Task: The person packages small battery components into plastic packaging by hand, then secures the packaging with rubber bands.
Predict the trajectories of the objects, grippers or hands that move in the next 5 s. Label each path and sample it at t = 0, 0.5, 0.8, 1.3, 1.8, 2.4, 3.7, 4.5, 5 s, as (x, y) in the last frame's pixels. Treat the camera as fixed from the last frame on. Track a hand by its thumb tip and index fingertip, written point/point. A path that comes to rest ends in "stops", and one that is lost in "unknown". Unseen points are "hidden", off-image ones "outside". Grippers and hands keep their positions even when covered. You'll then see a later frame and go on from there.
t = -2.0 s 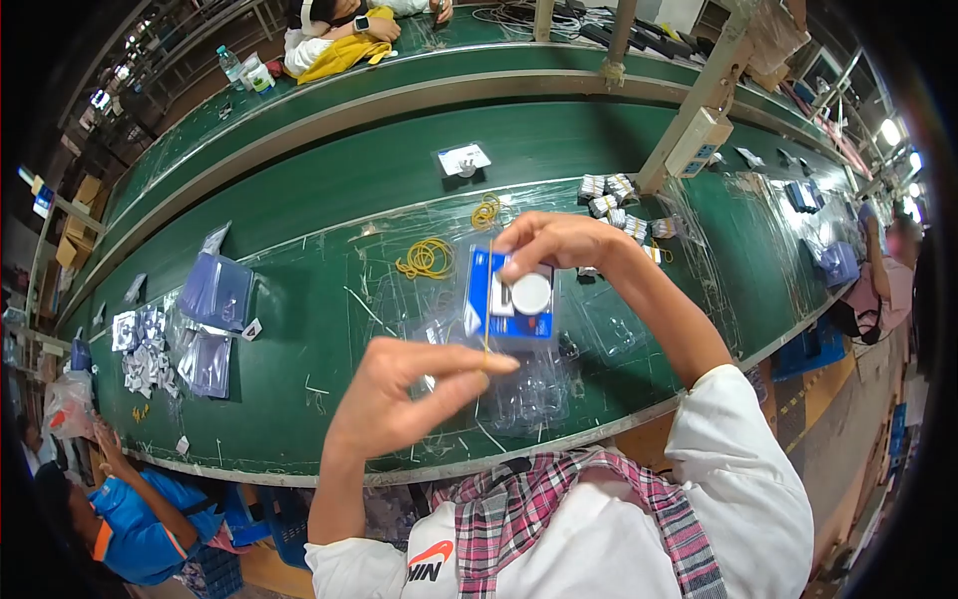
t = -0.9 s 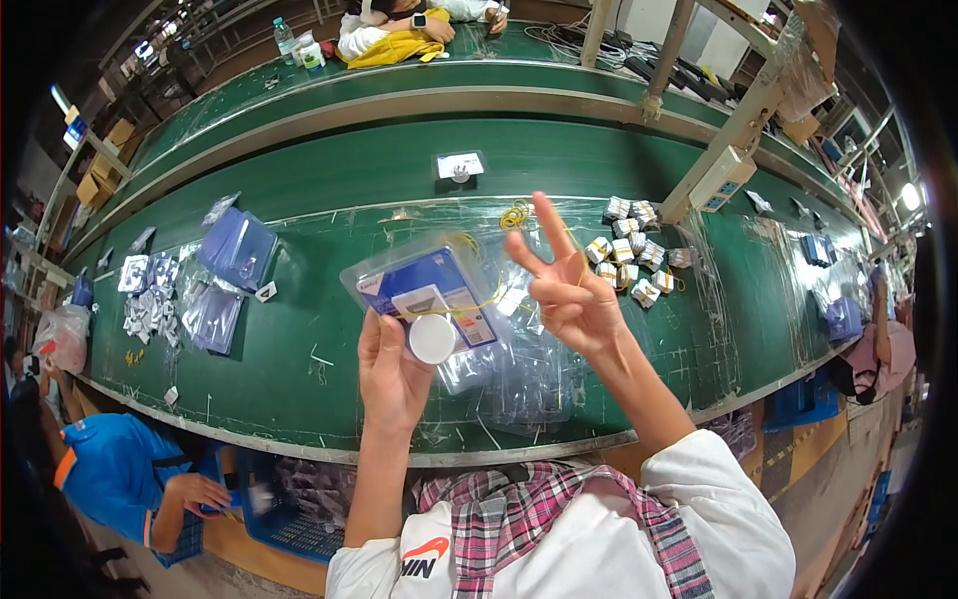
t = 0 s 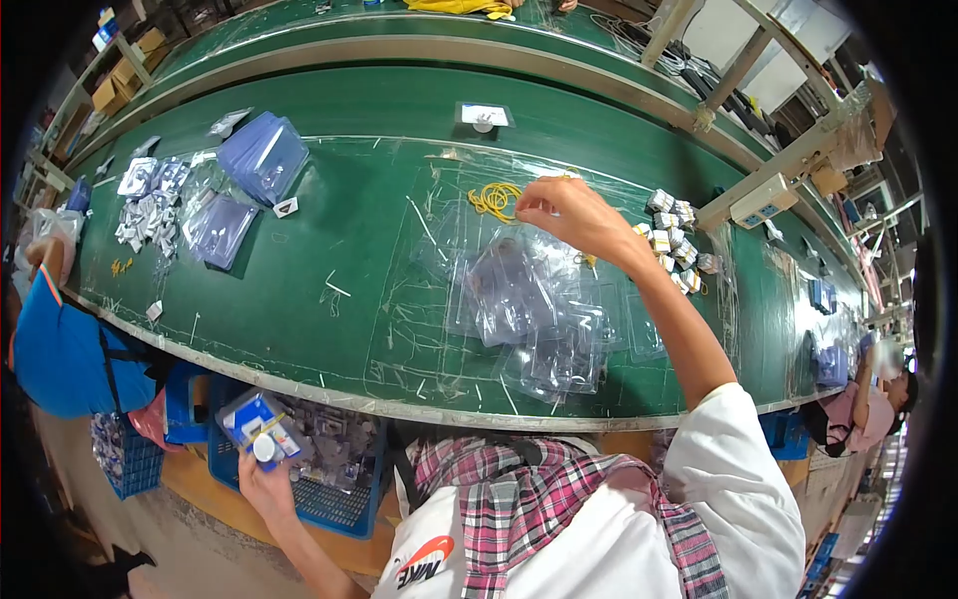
banded bundle of blue blister packs: (259, 428) (295, 438) hidden hidden hidden hidden hidden hidden hidden
clear plastic blister cover: hidden (509, 241) (469, 195) (415, 75) (420, 69) stops
clear plastic blister cover: hidden hidden hidden hidden (564, 228) (550, 233) (649, 171) (610, 142) (524, 118)
left hand: (246, 453)/(247, 429) (297, 444)/(305, 445) (285, 441)/(291, 439) (301, 426)/(310, 413) (313, 419)/(318, 413) (422, 410)/(428, 401) (533, 200)/(538, 202) (563, 208)/(564, 201) (559, 215)/(553, 180)
right hand: (523, 214)/(525, 210) (528, 220)/(525, 209) (516, 179)/(518, 182) (442, 79)/(441, 82) (444, 86)/(447, 85) (573, 227)/(588, 220) (680, 174)/(675, 166) (633, 143)/(636, 135) (651, 191)/(650, 188)

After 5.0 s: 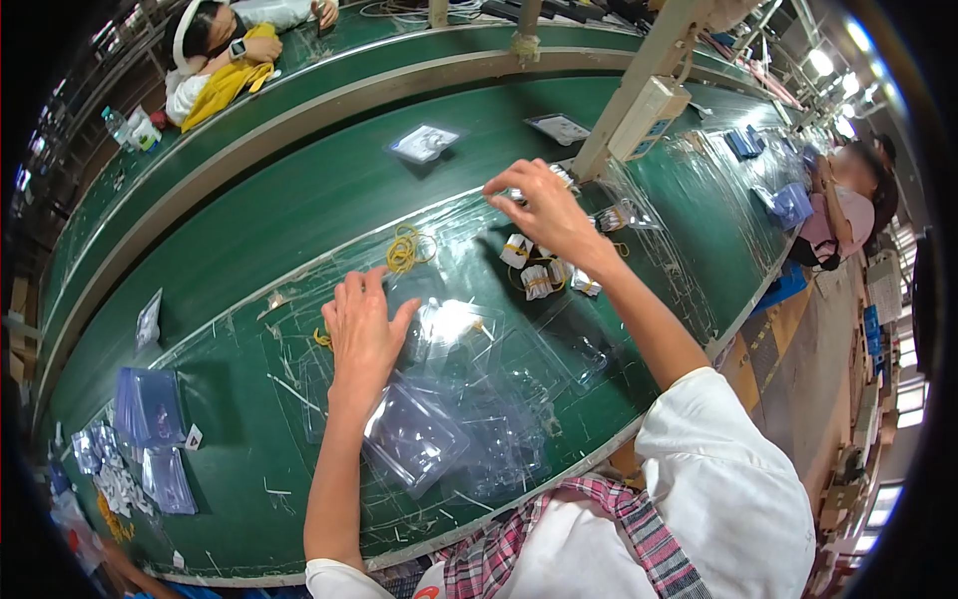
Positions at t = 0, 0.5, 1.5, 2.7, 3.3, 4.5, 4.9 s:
clear plastic blister cover: hidden hidden (422, 322) (402, 173) (152, 512) stops
stack of bluish plastic blister covers: (168, 481) (168, 481) (168, 481) (168, 481) (168, 481) (177, 501) (230, 519)
left hand: (409, 305)/(380, 268) (385, 286)/(367, 265) (354, 272)/(352, 266) (330, 268)/(328, 254) (184, 477)/(171, 470) (181, 514)/(154, 504) (239, 536)/(211, 527)
right hand: (497, 203)/(495, 196) (476, 247)/(471, 237) (427, 322)/(423, 301) (473, 158)/(476, 142) (482, 267)/(472, 258) (454, 309)/(439, 302) (442, 344)/(425, 340)

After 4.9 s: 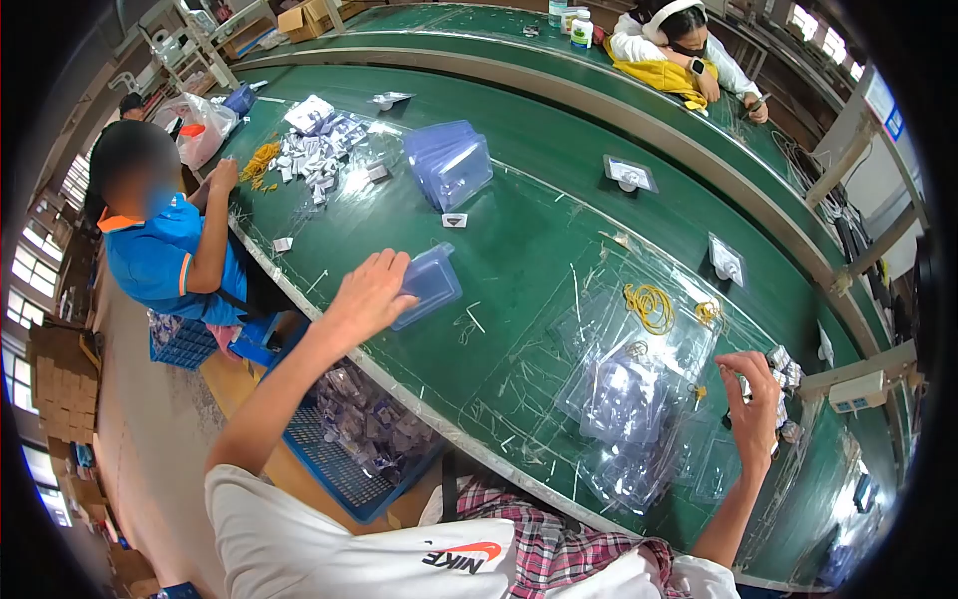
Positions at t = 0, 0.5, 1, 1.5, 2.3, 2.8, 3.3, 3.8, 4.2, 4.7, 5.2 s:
stack of bluish plastic blister covers: (422, 286) (436, 295) (470, 334) (509, 354) (554, 309) (525, 356) (465, 239) (472, 225) (564, 291) (667, 323) (698, 280)
left hand: (410, 302)/(402, 270) (435, 306)/(409, 277) (443, 330)/(459, 292) (507, 362)/(500, 295) (343, 167)/(324, 150) (519, 326)/(559, 322) (475, 238)/(461, 202) (471, 227)/(446, 193) (563, 271)/(554, 252) (665, 247)/(693, 288) (693, 211)/(723, 247)
right hand: (726, 375)/(726, 363) (721, 383)/(722, 370) (553, 334)/(534, 319) (529, 324)/(532, 317) (585, 300)/(575, 279) (565, 343)/(547, 307) (680, 315)/(665, 311) (711, 334)/(693, 330) (687, 341)/(701, 288) (698, 311)/(701, 267) (728, 267)/(734, 230)

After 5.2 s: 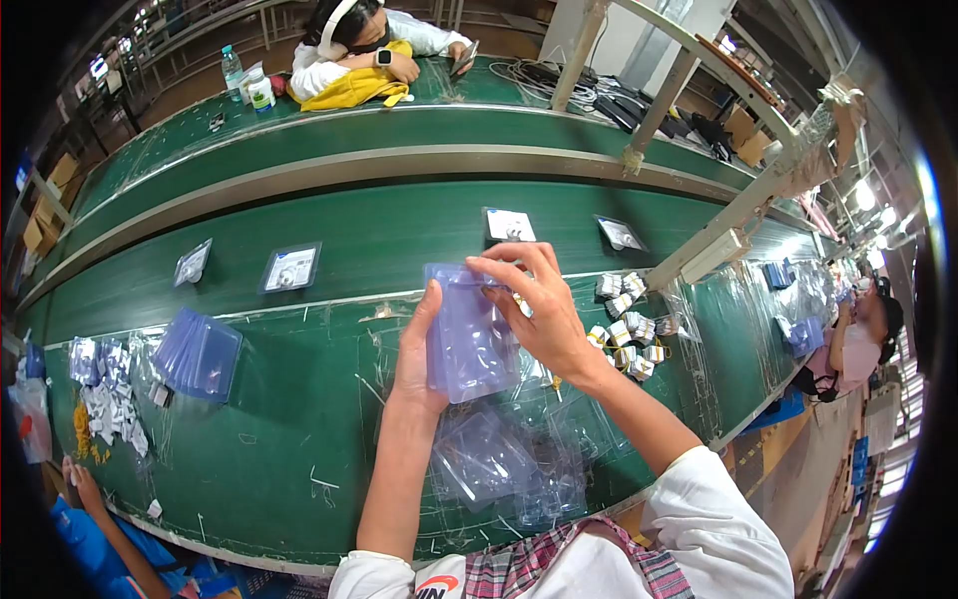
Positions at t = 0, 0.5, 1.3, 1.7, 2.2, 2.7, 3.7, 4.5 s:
stack of bluish plastic blister covers: (472, 332) (482, 336) (466, 329) (488, 339) (480, 337) (359, 316) (378, 316) (388, 326)
clear plastic blister cover: hidden hidden hidden hidden hidden (434, 220) (270, 271) (270, 271)
left hand: (419, 279)/(478, 277) (424, 283)/(485, 286) (431, 297)/(464, 289) (453, 296)/(479, 293) (436, 294)/(475, 285) (304, 285)/(354, 272) (323, 286)/(363, 266) (356, 284)/(382, 278)
right hand: (495, 297)/(477, 263) (492, 297)/(489, 278) (468, 286)/(457, 260) (483, 291)/(486, 281) (483, 283)/(475, 259) (439, 184)/(429, 176) (370, 276)/(352, 261) (392, 280)/(378, 268)

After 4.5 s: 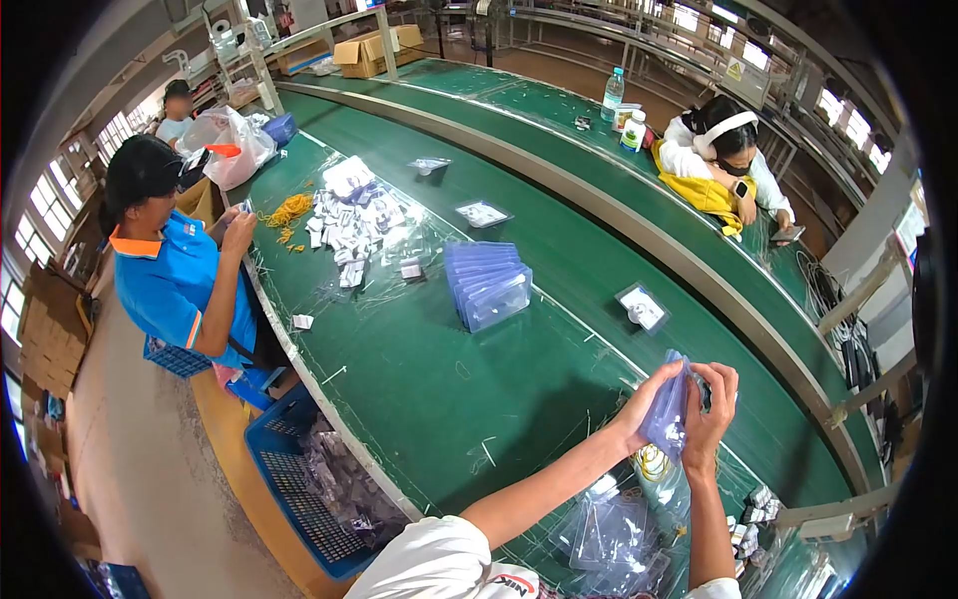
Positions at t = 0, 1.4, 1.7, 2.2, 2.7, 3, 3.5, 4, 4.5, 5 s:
stack of bluish plastic blister covers: (668, 407) (656, 389) (683, 425) (679, 478) (570, 523) (578, 500) (562, 480) (561, 487) (561, 483) (538, 474)
clear plastic blister cover: hidden (699, 362) (715, 386) stops
loose pile of clear plastic shells: (617, 547) (617, 547) (617, 547) (617, 547) (616, 560) (618, 534) (618, 524) stops
left hand: (675, 364)/(689, 375) (647, 339)/(678, 361) (683, 374)/(699, 383) (692, 426)/(707, 438) (571, 482)/(606, 485) (578, 460)/(616, 467) (555, 445)/(595, 446) (550, 452)/(595, 450) (543, 441)/(594, 442) (510, 442)/(566, 431)
right hand: (695, 382)/(699, 368) (706, 342)/(710, 331) (703, 396)/(707, 375) (702, 452)/(709, 432) outside/(637, 581) (608, 582)/(641, 552) (681, 535)/(705, 518) (675, 522)/(678, 519) (664, 562)/(674, 549) outside

